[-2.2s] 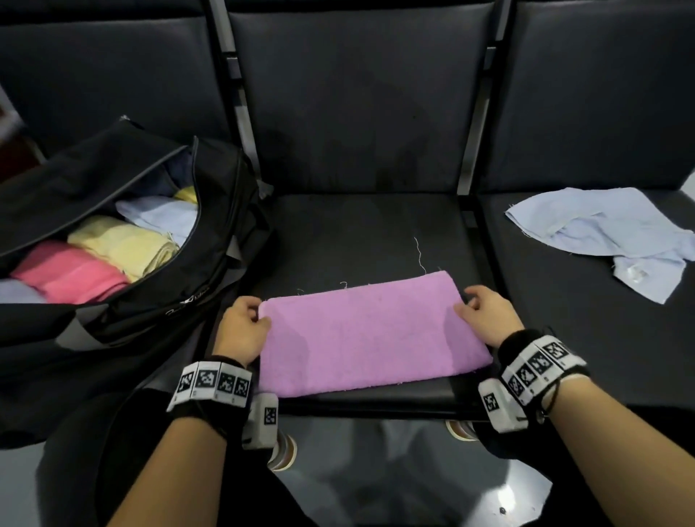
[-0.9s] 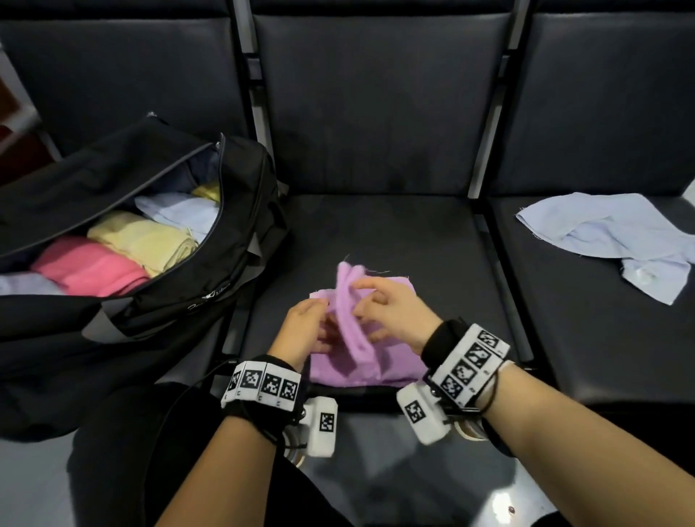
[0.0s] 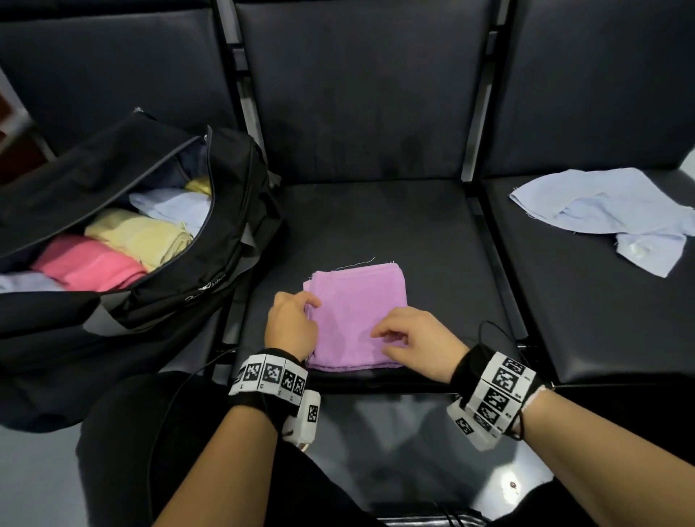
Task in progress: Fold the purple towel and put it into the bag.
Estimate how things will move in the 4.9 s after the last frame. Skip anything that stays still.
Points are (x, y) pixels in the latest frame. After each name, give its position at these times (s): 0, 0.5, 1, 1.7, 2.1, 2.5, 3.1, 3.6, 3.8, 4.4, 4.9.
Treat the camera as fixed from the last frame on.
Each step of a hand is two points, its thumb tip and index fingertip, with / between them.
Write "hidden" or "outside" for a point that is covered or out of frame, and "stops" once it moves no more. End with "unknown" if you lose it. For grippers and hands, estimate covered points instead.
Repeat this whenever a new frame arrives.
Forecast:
purple towel: (355, 316) (355, 304) (359, 304) (378, 320) (379, 323) (378, 328) (320, 275) (187, 238) (169, 221) (162, 217) (150, 216)
left hand: (302, 323)/(322, 307) (380, 361)/(364, 334) (336, 331)/(342, 329) (337, 311)/(332, 318) (336, 311)/(330, 305) (332, 319)/(338, 307) (328, 281)/(323, 260) (176, 225)/(185, 232) (153, 207)/(176, 220) (145, 217)/(140, 213) (305, 181)/(313, 167)
right hand: (389, 348)/(374, 339) (406, 337)/(386, 329) (411, 341)/(395, 323) (416, 304)/(421, 305) (411, 309)/(411, 300) (409, 314)/(415, 308) (319, 229)/(312, 190) (210, 243)/(204, 219) (176, 202)/(180, 195) (181, 220)/(183, 207) (364, 188)/(356, 173)

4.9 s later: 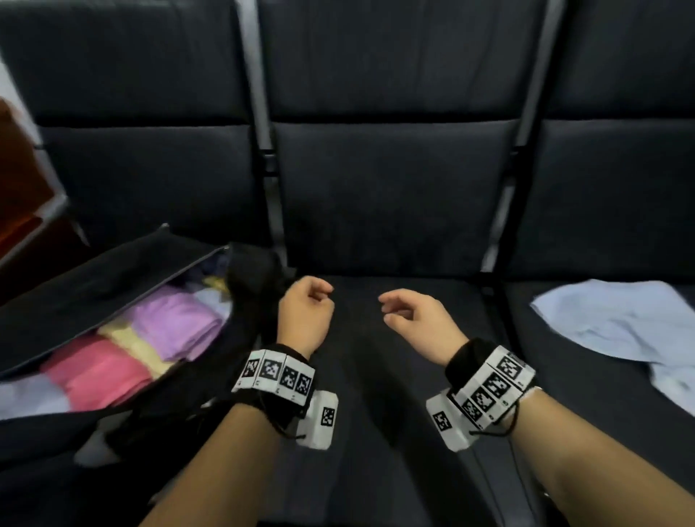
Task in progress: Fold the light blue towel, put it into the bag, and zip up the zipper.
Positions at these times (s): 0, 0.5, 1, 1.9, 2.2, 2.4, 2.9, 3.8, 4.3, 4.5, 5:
light blue towel: (624, 326) (624, 326) (624, 349) (499, 387) (427, 371) (420, 368) (423, 394) (417, 401) (388, 392) (393, 407) (396, 445)
left hand: (324, 304)/(334, 292) (557, 348)/(570, 339) (571, 375)/(586, 355) (476, 380)/(457, 398) (345, 385)/(315, 394) (294, 390)/(268, 408) (292, 406)/(286, 412) (273, 359)/(282, 371) (176, 345)/(189, 353) (250, 336)/(260, 337) (418, 416)/(425, 416)
right hand: (385, 318)/(377, 301) (618, 370)/(607, 343) (598, 385)/(604, 389) (609, 304)/(624, 320) (607, 273)/(610, 293) (580, 284)/(580, 303) (472, 350)/(475, 357) (519, 427)/(524, 433) (561, 391)/(552, 395) (535, 396)/(525, 381) (465, 449)/(474, 458)

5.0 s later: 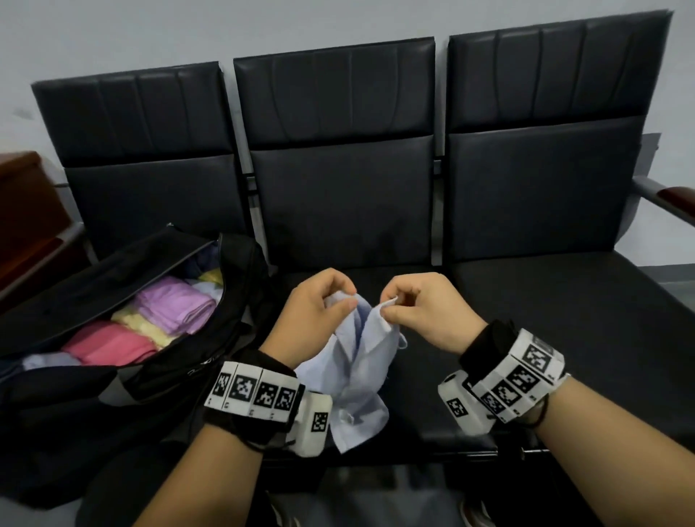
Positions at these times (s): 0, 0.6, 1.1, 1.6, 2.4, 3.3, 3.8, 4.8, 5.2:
light blue towel: (354, 364) (352, 370) (332, 344) (326, 322) (343, 315) (356, 362) (365, 387) (390, 386) (343, 390)
left hand: (351, 301)/(352, 295) (353, 312)/(363, 306) (256, 267)/(274, 250) (200, 260)/(212, 248) (194, 246)/(209, 239) (251, 362)/(261, 363) (263, 354)/(271, 347) (307, 390)/(316, 388) (309, 364)/(317, 373)
right hand: (380, 313)/(383, 313) (355, 309)/(366, 317) (421, 369)/(433, 357) (430, 280)/(444, 281) (469, 211)/(464, 212) (462, 334)/(459, 343) (454, 330)/(453, 337) (454, 345)/(457, 345) (340, 355)/(345, 350)

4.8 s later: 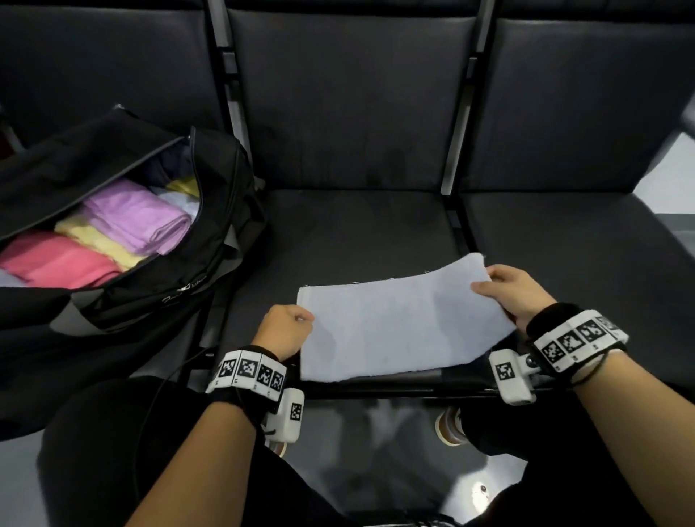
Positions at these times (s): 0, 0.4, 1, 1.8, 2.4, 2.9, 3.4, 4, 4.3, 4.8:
light blue towel: (396, 324) (348, 327) (350, 325) (347, 313) (357, 316) (360, 331) (355, 313) (232, 250) (134, 251) (61, 224)
left hand: (304, 324)/(314, 322) (309, 297)/(317, 307) (313, 330)/(326, 310) (346, 368)/(347, 339) (317, 326)/(316, 323) (320, 320)/(310, 316) (342, 321)/(336, 271) (237, 245)/(232, 224) (115, 236)/(125, 234) (32, 213)/(52, 222)
right hand: (472, 285)/(476, 286) (348, 291)/(353, 285) (375, 333)/(365, 326) (394, 343)/(378, 337) (398, 321)/(397, 319) (391, 322)/(396, 297) (375, 301)/(375, 283) (218, 201)/(211, 153) (145, 263)/(149, 238) (60, 195)/(55, 182)

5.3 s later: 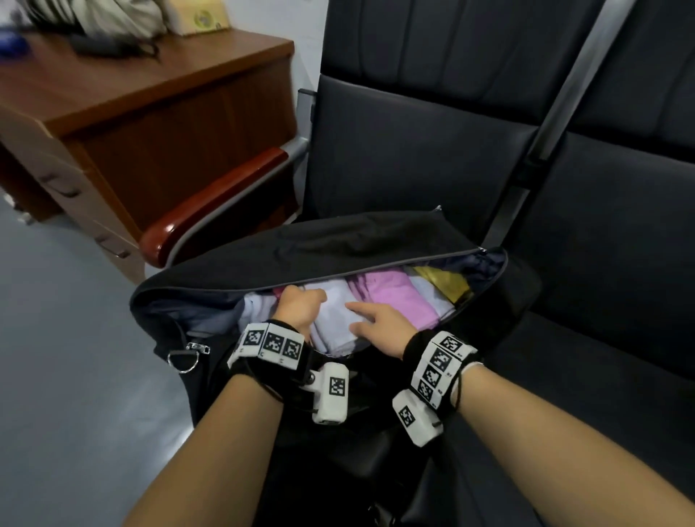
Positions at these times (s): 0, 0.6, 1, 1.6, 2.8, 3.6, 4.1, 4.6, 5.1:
light blue towel: (335, 313) (343, 299) (343, 299) (343, 299) (343, 299) (343, 299) (343, 299) (343, 299) hidden
black duffel bag: (320, 310) (324, 315) (332, 311) (338, 310) (340, 311) (360, 321) (356, 320) (357, 321) (345, 322)
left hand: (322, 295)/(309, 292) (180, 337)/(189, 324) (203, 359)/(202, 358) (188, 347)/(194, 352) (197, 337)/(187, 343) (227, 396)/(224, 365) (194, 418)/(196, 389) (224, 414)/(209, 386) (173, 414)/(171, 394)
right hand: (350, 328)/(347, 304) (241, 354)/(242, 326) (253, 366)/(242, 356) (205, 352)/(213, 337) (222, 341)/(234, 361) (259, 352)/(271, 375) (243, 359)/(256, 385) (216, 384)/(240, 391) (319, 324)/(341, 341)

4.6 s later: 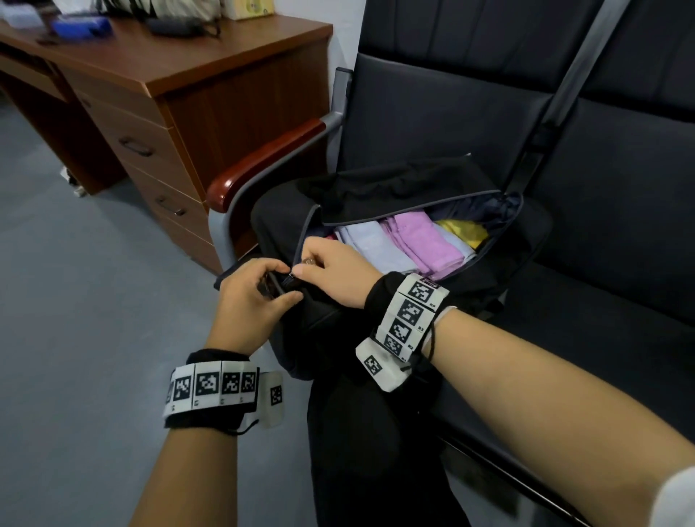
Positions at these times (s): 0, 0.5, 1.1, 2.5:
black duffel bag: (391, 252) (382, 255) (400, 231) (429, 225)
left hand: (298, 294)/(289, 270) (257, 296)/(257, 281) (331, 245)/(333, 238) (530, 188)/(518, 189)
right hand: (294, 268)/(314, 270) (367, 236)/(386, 244) (406, 217)/(428, 226) (549, 173)/(559, 185)

